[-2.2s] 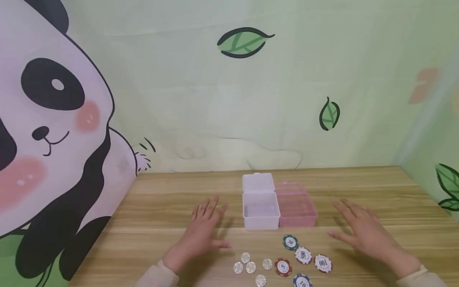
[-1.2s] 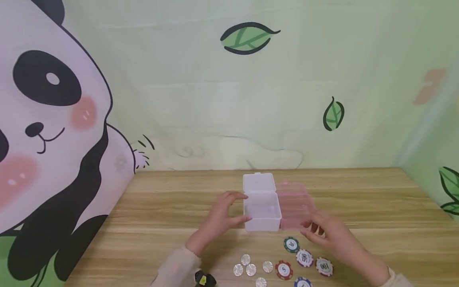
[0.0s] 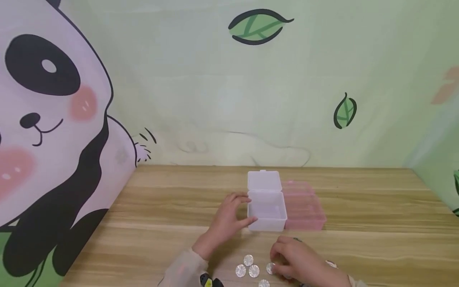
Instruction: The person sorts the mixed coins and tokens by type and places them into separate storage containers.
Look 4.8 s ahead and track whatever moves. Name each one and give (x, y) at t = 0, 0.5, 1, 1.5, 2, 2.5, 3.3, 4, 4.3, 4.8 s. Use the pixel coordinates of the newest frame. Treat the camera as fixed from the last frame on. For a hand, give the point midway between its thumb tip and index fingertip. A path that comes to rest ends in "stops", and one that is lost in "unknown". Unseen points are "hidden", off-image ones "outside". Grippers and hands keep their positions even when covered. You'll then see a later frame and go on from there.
silver coin: (270, 269) (270, 267) (271, 267) (270, 266) (269, 266) (267, 265) (262, 212) (252, 215) stops
right hand: (265, 256) (265, 258) (265, 258) (266, 258) (265, 257) (263, 255) (260, 207) (250, 207) stops

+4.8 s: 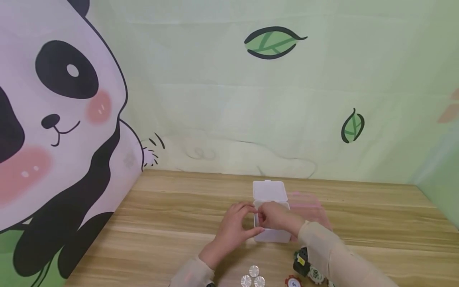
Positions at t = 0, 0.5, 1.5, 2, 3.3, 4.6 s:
right hand: (258, 217) (258, 215) (270, 231) (271, 257) (262, 283) (267, 274)

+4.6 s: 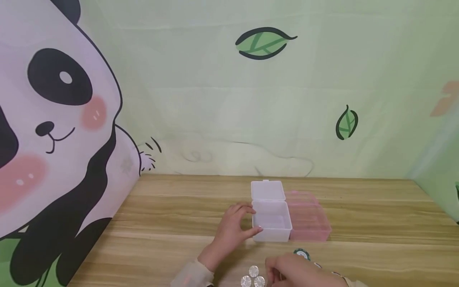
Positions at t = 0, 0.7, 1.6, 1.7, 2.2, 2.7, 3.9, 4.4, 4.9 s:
silver coin: hidden (272, 243) (265, 217) (263, 218) (262, 224) (262, 224) hidden (263, 226) (263, 226)
right hand: (266, 274) (268, 235) (262, 211) (260, 211) (260, 215) (260, 215) (259, 211) (261, 208) (263, 220)

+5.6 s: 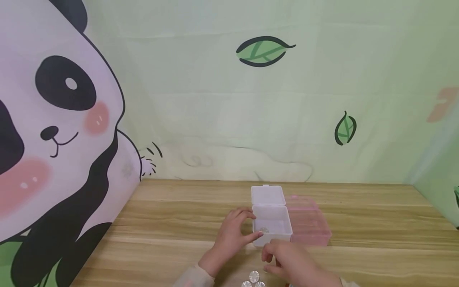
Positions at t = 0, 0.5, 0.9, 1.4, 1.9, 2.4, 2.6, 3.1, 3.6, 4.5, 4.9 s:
silver coin: (260, 285) (260, 285) (259, 285) (257, 286) (258, 285) (258, 284) (258, 283) (260, 264) (264, 240) (263, 224) (260, 227)
right hand: (259, 256) (256, 273) (257, 274) (256, 275) (257, 273) (254, 275) (254, 273) (256, 254) (259, 232) (259, 216) (257, 219)

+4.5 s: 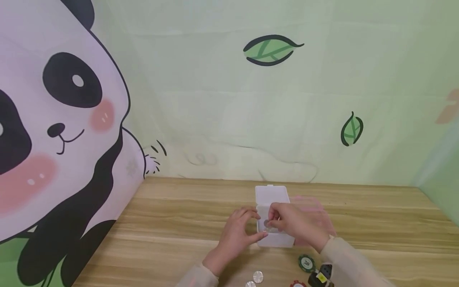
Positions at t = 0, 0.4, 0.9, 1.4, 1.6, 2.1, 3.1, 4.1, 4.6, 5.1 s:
right hand: (264, 216) (261, 219) (262, 220) (264, 219) (264, 219) (263, 214) (263, 225) (256, 255) (252, 265) (253, 267)

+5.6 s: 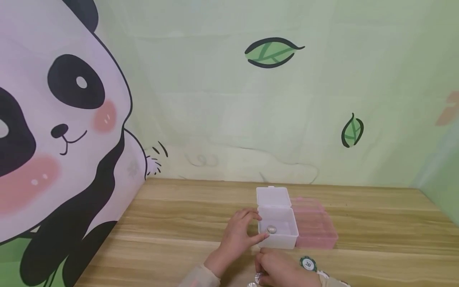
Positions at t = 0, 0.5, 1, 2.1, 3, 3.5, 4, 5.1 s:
silver coin: (258, 278) (257, 277) (261, 270) (268, 231) (268, 233) (269, 233) stops
right hand: (255, 268) (255, 266) (259, 258) (266, 223) (263, 222) (263, 223) (265, 222) (263, 215)

